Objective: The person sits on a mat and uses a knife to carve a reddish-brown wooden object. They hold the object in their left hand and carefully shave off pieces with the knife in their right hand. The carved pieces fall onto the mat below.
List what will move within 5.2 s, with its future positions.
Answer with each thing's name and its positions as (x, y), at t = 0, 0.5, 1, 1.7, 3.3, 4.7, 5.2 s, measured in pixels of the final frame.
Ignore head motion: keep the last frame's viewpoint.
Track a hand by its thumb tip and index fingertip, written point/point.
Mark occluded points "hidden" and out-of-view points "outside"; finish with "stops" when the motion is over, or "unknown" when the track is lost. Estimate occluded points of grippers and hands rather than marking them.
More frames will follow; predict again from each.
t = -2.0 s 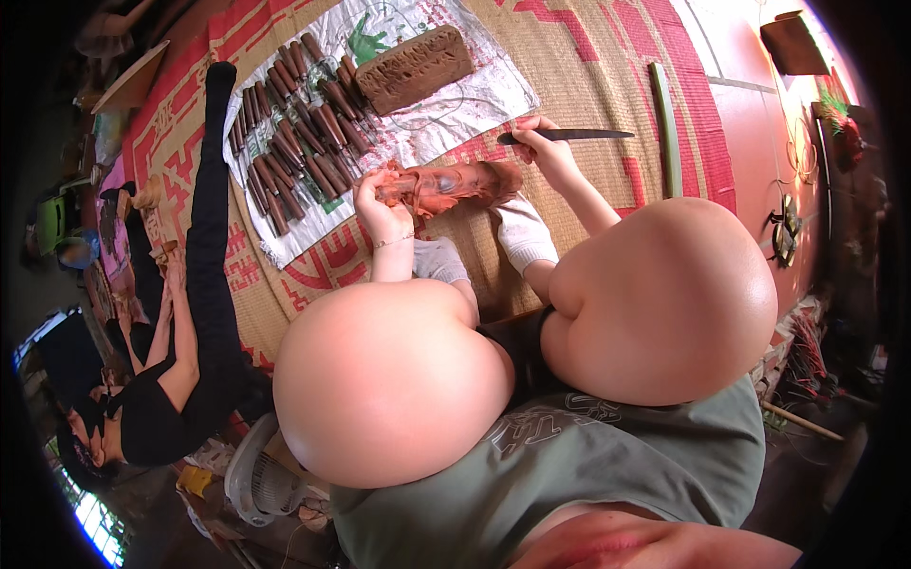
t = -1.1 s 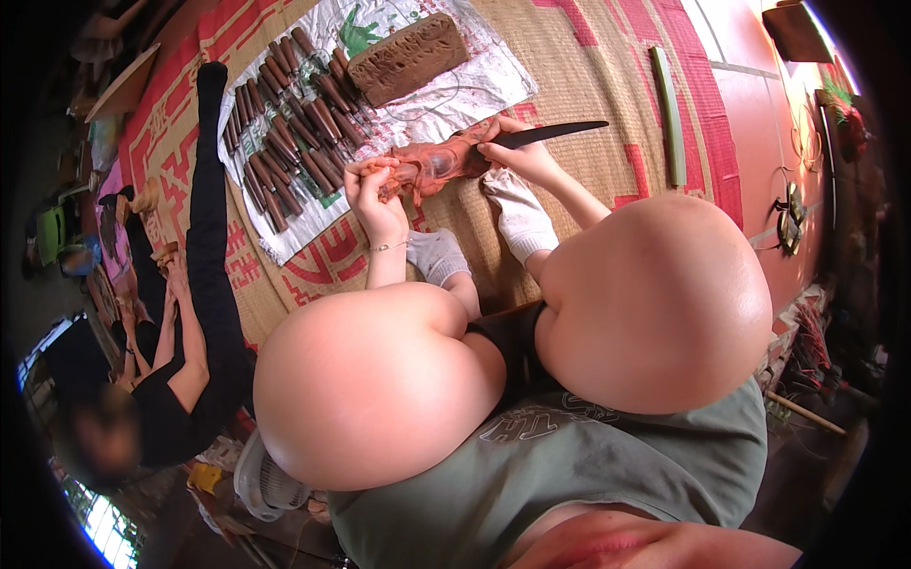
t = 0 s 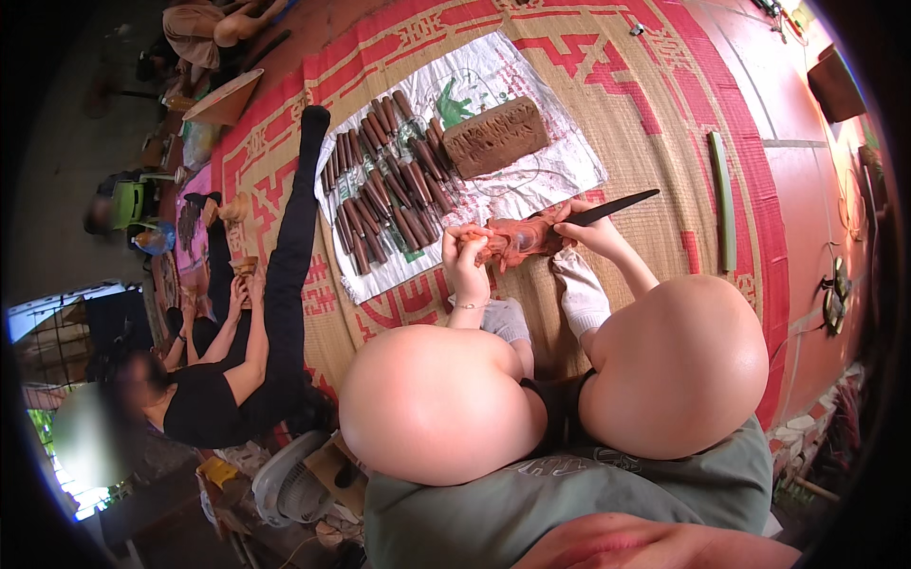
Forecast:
long dark carving knife: (606, 209) (600, 206) (604, 211) (612, 211) (592, 263) (599, 227) (609, 215)
right hand: (562, 228)/(565, 226) (561, 230)/(561, 249) (568, 214)/(557, 241) (588, 197)/(570, 221) (584, 283)/(606, 275) (609, 223)/(613, 216) (570, 232)/(574, 232)

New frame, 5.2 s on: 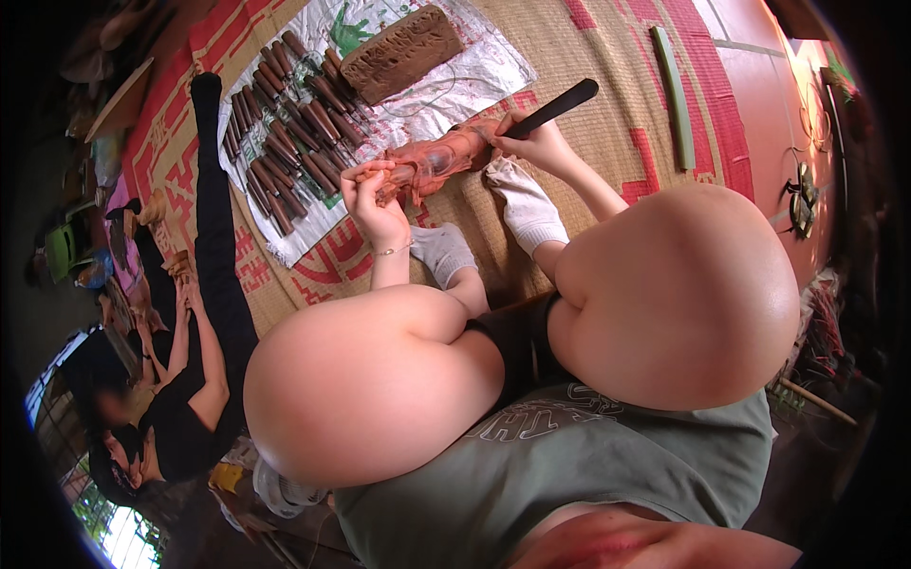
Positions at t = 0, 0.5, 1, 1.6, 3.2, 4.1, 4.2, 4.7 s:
long dark carving knife: (541, 115) (529, 115) (549, 112) (541, 106) (537, 112) (525, 106) (526, 109) (518, 100)
right hand: (497, 140)/(502, 139) (486, 147)/(493, 144) (498, 135)/(506, 133) (496, 122)/(508, 120) (480, 137)/(489, 134) (471, 135)/(478, 134) (471, 133)/(479, 131) (472, 123)/(471, 123)

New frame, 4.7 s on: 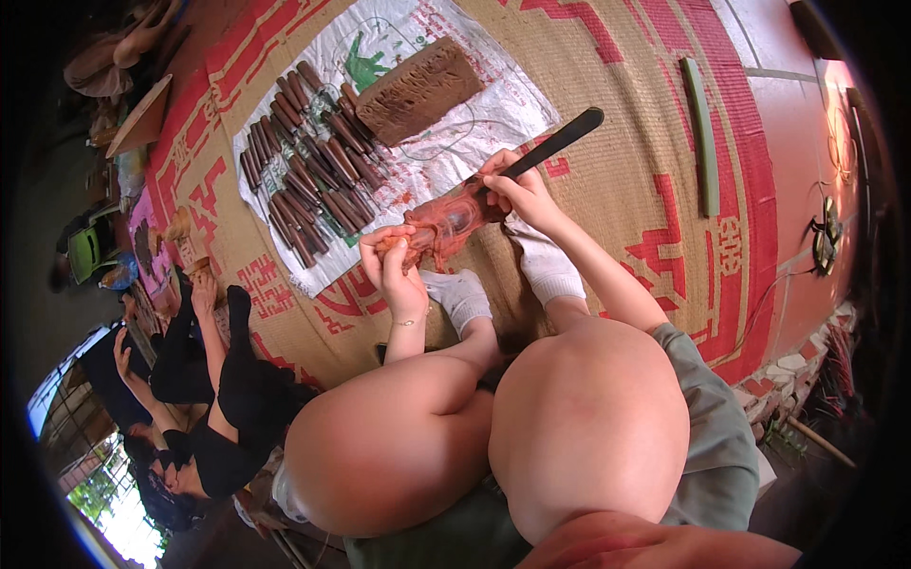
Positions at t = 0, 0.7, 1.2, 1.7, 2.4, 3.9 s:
long dark carving knife: (538, 154) (545, 166) (556, 161) (556, 183) (568, 191) (558, 196)
right hand: (490, 178)/(489, 178) (486, 183)/(495, 187) (495, 183)/(505, 187) (497, 191)/(506, 194) (506, 198)/(514, 202) (498, 205)/(505, 208)

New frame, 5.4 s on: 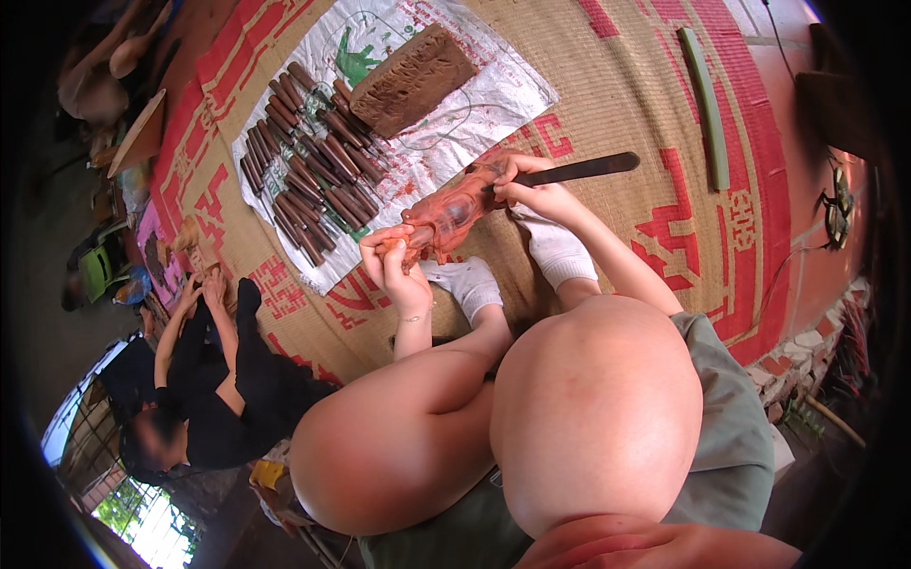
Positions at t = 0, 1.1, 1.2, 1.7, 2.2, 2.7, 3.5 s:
long dark carving knife: (567, 172) (568, 189) (571, 187) (564, 188) (570, 184) (560, 192) (563, 180)

